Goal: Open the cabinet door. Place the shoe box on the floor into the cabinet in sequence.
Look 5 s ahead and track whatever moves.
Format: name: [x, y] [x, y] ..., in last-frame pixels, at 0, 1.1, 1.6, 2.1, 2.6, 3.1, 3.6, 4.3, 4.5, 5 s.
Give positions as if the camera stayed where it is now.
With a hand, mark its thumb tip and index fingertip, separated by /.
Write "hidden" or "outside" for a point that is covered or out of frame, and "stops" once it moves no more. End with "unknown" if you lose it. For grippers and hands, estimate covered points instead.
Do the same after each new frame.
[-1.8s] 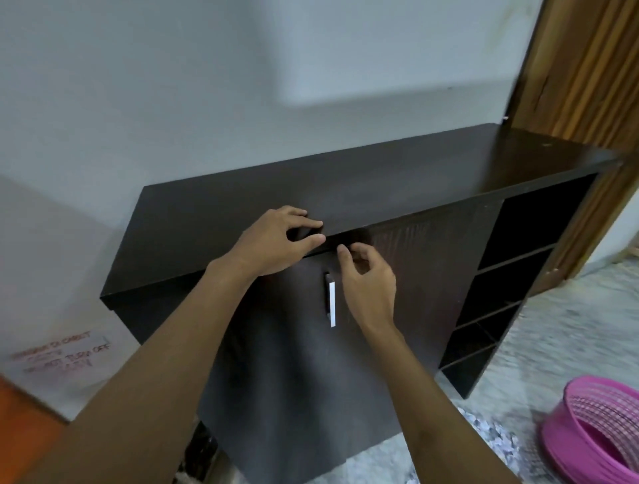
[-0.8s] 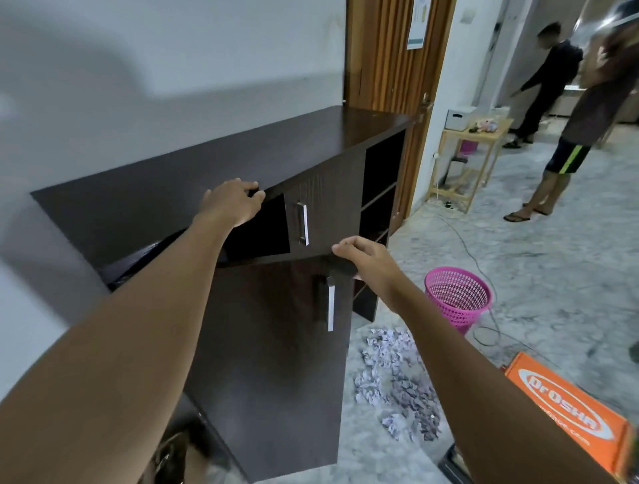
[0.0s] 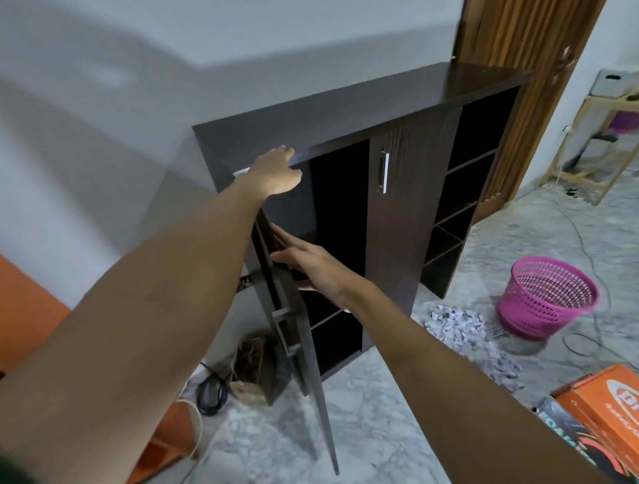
dark brown cabinet door: [300, 344] [300, 378] stops
dark brown cabinet door: [399, 225] [417, 174] [427, 172] [459, 194] [487, 206] [491, 204] [495, 202] [398, 246] stops
black Foamies shoe box: [584, 444] [584, 444] [584, 444] [584, 444] [584, 444] [584, 444] [584, 444] [584, 444] [584, 444] [576, 461]
left hand: [295, 170]/[290, 149] [381, 122]/[376, 116] [383, 123]/[377, 118] [379, 123]/[374, 117] [427, 129]/[407, 117] [429, 133]/[416, 105] [443, 143]/[426, 118] [613, 328]/[610, 327] [615, 390]/[607, 382] [538, 424]/[523, 405]
right hand: [274, 249]/[270, 221] [384, 149]/[384, 153] [392, 149]/[393, 167] [485, 148]/[470, 181] [553, 140]/[543, 134] [569, 133]/[565, 128] [572, 160]/[582, 140] outside outside outside

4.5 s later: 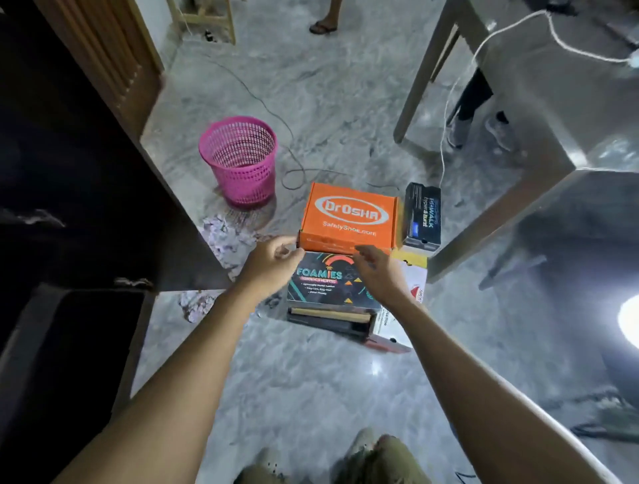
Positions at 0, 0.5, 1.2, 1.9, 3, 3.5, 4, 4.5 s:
black Foamies shoe box: [332, 280] [333, 287] [288, 304] [158, 368] [72, 429] [27, 437] [23, 439] [41, 483]
left hand: [304, 248]/[298, 240] [300, 286]/[284, 279] [246, 312]/[245, 307] [123, 417]/[125, 411] [104, 439]/[62, 457] [67, 454]/[16, 462] [62, 453]/[11, 464] [136, 384]/[133, 382]
right hand: [352, 257]/[351, 251] [363, 290]/[374, 284] [335, 302]/[333, 293] [193, 327]/[193, 323] [104, 390]/[110, 366] [68, 414]/[60, 382] [75, 405]/[60, 386] [163, 354]/[160, 337]

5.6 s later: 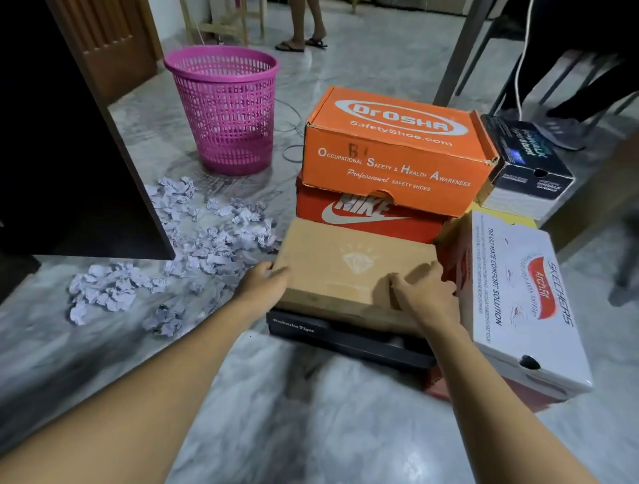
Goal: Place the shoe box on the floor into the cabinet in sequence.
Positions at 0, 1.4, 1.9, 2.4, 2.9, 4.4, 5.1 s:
tan cardboard shoe box with diamond logo: [354, 271] hidden outside hidden hidden hidden hidden
black Onitsuka Tiger shoe box: [349, 339] [349, 339] [349, 339] [349, 339] [349, 339] [349, 339] [358, 311]
right hand: [394, 271]/[435, 266] outside outside outside outside [350, 291]/[368, 276] [360, 323]/[402, 296]

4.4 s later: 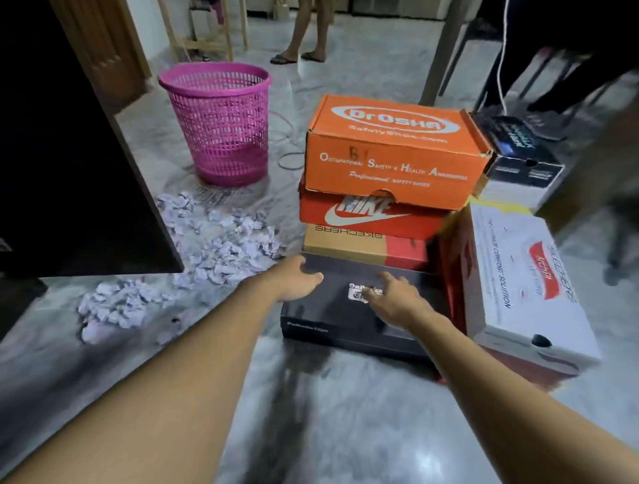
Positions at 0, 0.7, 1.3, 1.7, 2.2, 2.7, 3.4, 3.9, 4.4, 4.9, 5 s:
black Onitsuka Tiger shoe box: [359, 304] [364, 305] [310, 315] [220, 294] outside hidden hidden hidden hidden hidden hidden
left hand: [323, 271]/[304, 256] [313, 321]/[291, 293] [247, 301]/[235, 311] [107, 296]/[113, 312] unknown
right hand: [363, 288]/[377, 273] [374, 319]/[411, 290] [373, 315]/[375, 292] [311, 275]/[300, 251] outside outside outside outside outside [163, 205]/[169, 166] [252, 211]/[256, 177]

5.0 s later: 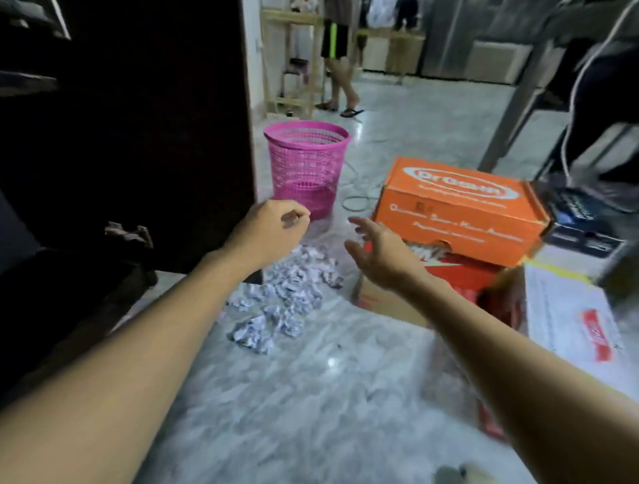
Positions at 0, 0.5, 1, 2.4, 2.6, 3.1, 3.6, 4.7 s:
white and red Skechers ArchFit shoe box: [569, 329] [569, 329] [576, 352] [321, 306] [230, 288] [78, 248] [81, 244] [58, 240]
left hand: [306, 220]/[311, 222] [520, 296]/[509, 294] [552, 343]/[526, 358] [312, 334]/[295, 347] [219, 314]/[219, 334] [90, 250]/[106, 271] [80, 256]/[94, 273] [48, 259]/[33, 264]
right hand: [346, 244]/[350, 220] [560, 327]/[574, 313] [614, 369]/[584, 374] [356, 300]/[335, 298] [273, 269]/[255, 280] [155, 236]/[153, 224] [134, 259]/[136, 250] [108, 273]/[106, 258]

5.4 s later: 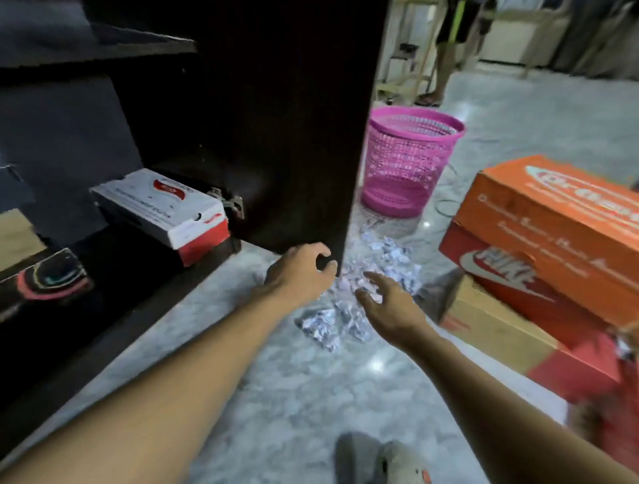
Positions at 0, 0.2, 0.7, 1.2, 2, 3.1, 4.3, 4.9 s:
red GoWalk 4 shoe box: hidden outside outside outside outside [224, 230] [156, 164] [149, 162]
left hand: [335, 261]/[331, 254] [418, 298]/[412, 292] outside outside [614, 470]/[583, 439] [145, 177]/[179, 214] [143, 169]/[135, 180] [162, 179]/[148, 182]
right hand: [357, 289]/[364, 271] [448, 329]/[452, 309] outside outside outside [308, 210]/[292, 239] [174, 184]/[205, 169] [199, 200]/[214, 180]

